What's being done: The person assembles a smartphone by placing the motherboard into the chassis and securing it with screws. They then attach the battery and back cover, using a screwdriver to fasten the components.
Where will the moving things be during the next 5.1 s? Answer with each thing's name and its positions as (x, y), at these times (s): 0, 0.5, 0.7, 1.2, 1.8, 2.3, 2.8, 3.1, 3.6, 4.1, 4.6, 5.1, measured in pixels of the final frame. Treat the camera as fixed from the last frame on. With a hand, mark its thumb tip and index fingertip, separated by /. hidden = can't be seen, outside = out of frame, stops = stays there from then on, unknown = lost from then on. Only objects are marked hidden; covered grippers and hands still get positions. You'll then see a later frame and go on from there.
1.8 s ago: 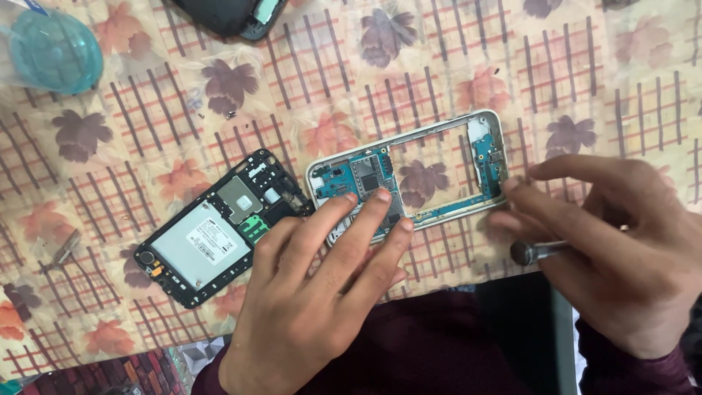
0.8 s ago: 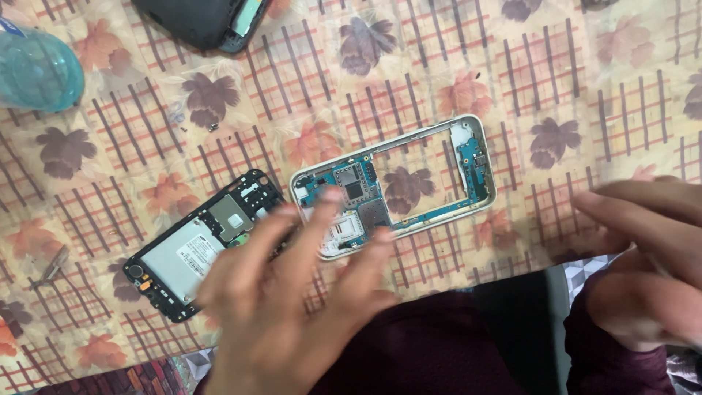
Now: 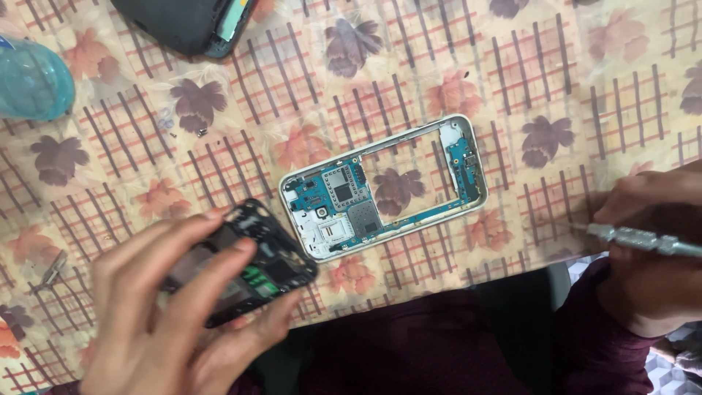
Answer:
black phone chassis with silver plate: (233, 267) (246, 263) (199, 314) (126, 321) (267, 254) (254, 254) (257, 204) (321, 206) (333, 206) (330, 207) (327, 210) (337, 214)
small blue L-shaped circuit board: (466, 173) (466, 173) (466, 173) (466, 173) (477, 169) (509, 161) (477, 195) (440, 201) (425, 181) (409, 159) (393, 177) (375, 158)
silver precision screwdriver: (647, 240) (664, 251) (640, 248) (585, 244) (500, 222) (588, 208) (516, 257) (482, 294) (561, 241) (425, 82) (384, 128) (454, 141)
left hand: (299, 307)/(252, 234) (311, 305)/(248, 249) (233, 332)/(185, 265) outside/(88, 199) (199, 268)/(263, 180) (272, 258)/(164, 157) (212, 224)/(140, 161) (306, 257)/(260, 188) (378, 270)/(354, 218) (361, 244)/(327, 194) (386, 264)/(348, 191) (388, 256)/(334, 178)
right hand: outside/(628, 193) (660, 237)/(610, 217) (544, 263)/(502, 207) (535, 225)/(539, 183) (506, 216)/(474, 195) (547, 202)/(518, 179) (494, 227)/(472, 221) (462, 253)/(455, 239) (506, 193)/(470, 171) (385, 138)/(391, 106) (351, 165)/(352, 137) (435, 177)/(412, 132)

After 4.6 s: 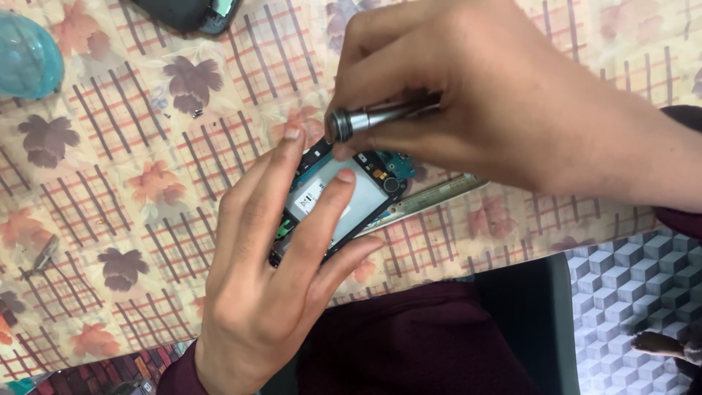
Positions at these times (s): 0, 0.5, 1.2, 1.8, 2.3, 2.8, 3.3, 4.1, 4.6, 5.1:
black phone chassis with silver plate: (327, 197) (343, 200) (343, 203) (332, 205) (331, 208) (325, 210) (329, 213) (321, 219) (321, 220) (316, 216)
small blue L-shaped circuit board: (395, 163) (378, 145) (372, 137) (372, 144) (376, 145) (367, 147) (366, 152) (360, 161) stops
silver precision screwdriver: (386, 114) (457, 130) (455, 100) (444, 136) (447, 138) (435, 142) (439, 149) (440, 158) (439, 163) (445, 160)
left hand: (386, 254)/(348, 179) (388, 246)/(334, 165) (393, 250)/(340, 166) (393, 249)/(374, 185) (395, 242)/(373, 184) (390, 244)/(346, 173) (398, 238)/(364, 184) (389, 240)/(376, 193) (378, 228)/(374, 193) (368, 210)/(383, 185)
right hand: (352, 152)/(353, 124) (437, 166)/(414, 120) (401, 137)/(397, 113) (399, 177)/(389, 114) (415, 164)/(402, 129) (413, 165)/(413, 138) (405, 177)/(400, 140) (419, 176)/(390, 150) (414, 176)/(385, 149) (420, 175)/(390, 146)

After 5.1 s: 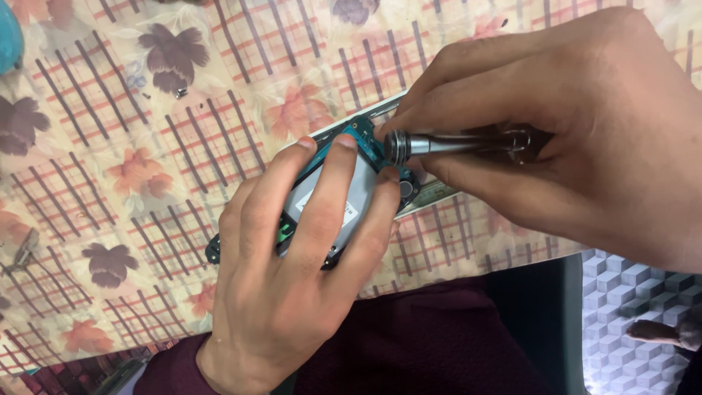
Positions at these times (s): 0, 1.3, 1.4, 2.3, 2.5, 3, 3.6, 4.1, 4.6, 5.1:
black phone chassis with silver plate: (318, 203) (318, 213) (317, 214) (320, 216) (319, 216) (317, 214) (319, 223) (321, 234) (323, 241) (336, 235)
small blue L-shaped circuit board: (371, 143) (367, 156) (367, 158) (364, 157) (364, 157) (363, 152) (365, 162) (375, 175) (378, 185) (386, 178)
silver precision screwdriver: (458, 144) (454, 157) (454, 160) (450, 162) (449, 162) (446, 156) (442, 141) (441, 153) (457, 158) (450, 149)
left hand: (373, 197)/(389, 171) (372, 240)/(379, 193) (377, 248)/(379, 197) (365, 224)/(379, 192) (362, 220)/(374, 195) (372, 220)/(365, 181) (383, 230)/(333, 221) (386, 238)/(341, 234) (379, 246)/(332, 250) (376, 255)/(335, 276)
right hand: (431, 161)/(399, 128) (421, 171)/(395, 142) (418, 172)/(395, 142) (411, 178)/(385, 141) (412, 180)/(387, 145) (413, 177)/(384, 143) (399, 189)/(386, 119) (420, 200)/(381, 143) (422, 193)/(374, 144) (424, 208)/(401, 169)

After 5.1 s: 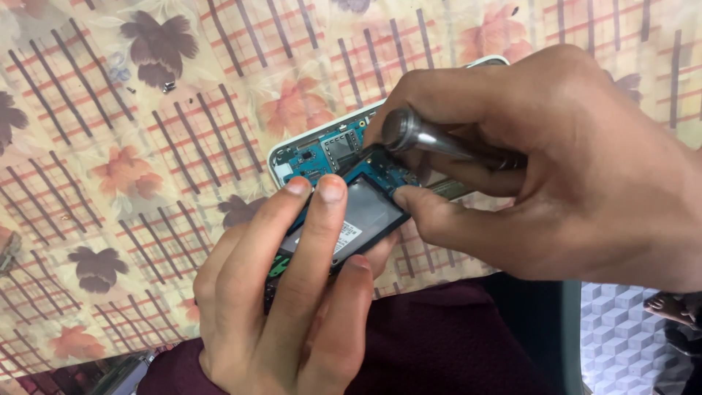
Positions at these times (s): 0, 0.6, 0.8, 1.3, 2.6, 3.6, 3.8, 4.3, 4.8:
black phone chassis with silver plate: (335, 234) (327, 200) (358, 173) (413, 111) (372, 150) (405, 179) (401, 179) (418, 169) (408, 112)
white phone housing with motherboard: (395, 154) (395, 154) (395, 154) (395, 154) (377, 151) (406, 186) (402, 186) (413, 180) (413, 180)
small blue L-shaped circuit board: (386, 174) (428, 112) (463, 104) hidden hidden hidden hidden hidden (520, 118)
silver precision screwdriver: (452, 145) (537, 67) (592, 86) (579, 131) (545, 207) (605, 160) (572, 157) (623, 127) (698, 95)
left hand: (376, 253)/(334, 276) (325, 223)/(285, 154) (317, 207)/(298, 175) (413, 200)/(409, 150) (388, 244)/(384, 151) (416, 226)/(394, 153) (416, 234)/(401, 150) (406, 225)/(402, 145) (449, 152)/(439, 49)
right hand: (425, 206)/(401, 165) (462, 144)/(432, 98) (487, 136)/(449, 74) (529, 119)/(508, 59) (535, 188)/(495, 134) (505, 174)/(484, 133) (531, 176)/(505, 142) (545, 145)/(533, 119) (546, 102)/(531, 54)

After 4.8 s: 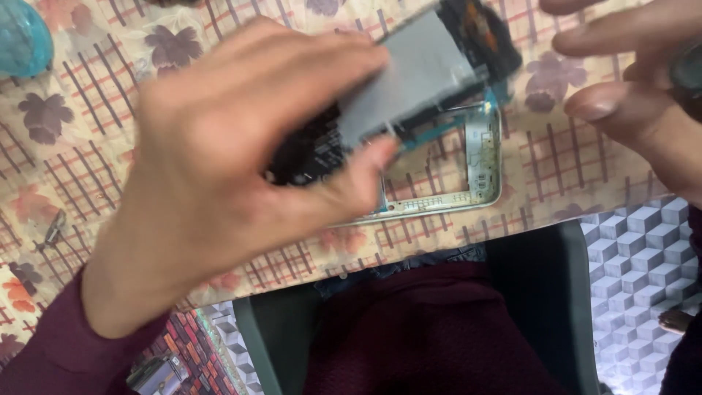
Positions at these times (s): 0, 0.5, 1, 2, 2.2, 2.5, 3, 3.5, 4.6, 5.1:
black phone chassis with silver plate: (384, 101) (398, 145) (403, 164) (421, 174) (428, 163) (426, 164) (415, 142) (406, 158) (405, 159) (420, 153)
white phone housing with motherboard: (400, 169) (400, 169) (400, 169) (400, 169) (400, 169) (400, 169) (400, 169) (400, 169) (401, 157) (416, 152)
small blue L-shaped circuit board: (483, 101) (491, 91) (468, 117) (471, 107) (466, 107) (502, 94) (502, 85) hidden hidden hidden
silver precision screwdriver: (689, 82) (658, 110) (588, 210) (592, 203) (587, 200) (617, 136) (653, 57) (667, 238) (495, 295) (512, 287)
left hand: (422, 135)/(407, 45) (370, 111)/(432, 148) (402, 119)/(455, 143) (408, 142)/(466, 152) (427, 186)/(460, 151) (396, 178)/(431, 155) (393, 177)/(426, 132) (384, 194)/(434, 137) (412, 241)/(449, 165) (372, 251)/(398, 144)
right hand: (538, 98)/(524, 54) (552, 173)/(550, 71) (489, 179)/(464, 93) (521, 172)/(471, 98) (510, 143)/(479, 77) (555, 102)/(539, 46) (522, 133)/(520, 108) (517, 158)/(501, 113) (507, 208)/(494, 202) (517, 205)/(505, 195)

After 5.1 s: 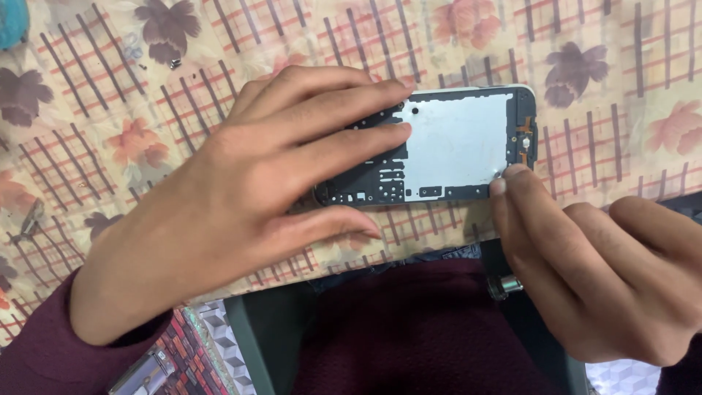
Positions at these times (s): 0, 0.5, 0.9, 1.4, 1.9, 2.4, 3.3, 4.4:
black phone chassis with silver plate: (422, 147) (423, 146) (415, 154) (413, 193) (436, 199) (453, 183) (428, 185) (394, 142)
white phone housing with motherboard: (421, 146) (422, 147) (416, 153) (410, 185) (436, 179) (454, 164) (427, 173) (389, 146)
silver precision screwdriver: (511, 285) (505, 273) (520, 297) (580, 270) (618, 176) (655, 136) (553, 174) outside
left hand: (372, 247)/(401, 138) (349, 171)/(393, 151) (324, 148)/(348, 103) (346, 237)/(340, 184) (357, 210)/(365, 138) (382, 202)/(329, 108) (378, 192)/(301, 193) (382, 267)/(357, 163)
right hand: (517, 203)/(507, 192) (526, 198)/(510, 190) (506, 218)/(481, 197) (514, 233)/(506, 200) (529, 184)/(525, 171) (536, 159)/(524, 142) (509, 149)/(499, 137) outside/(687, 77)

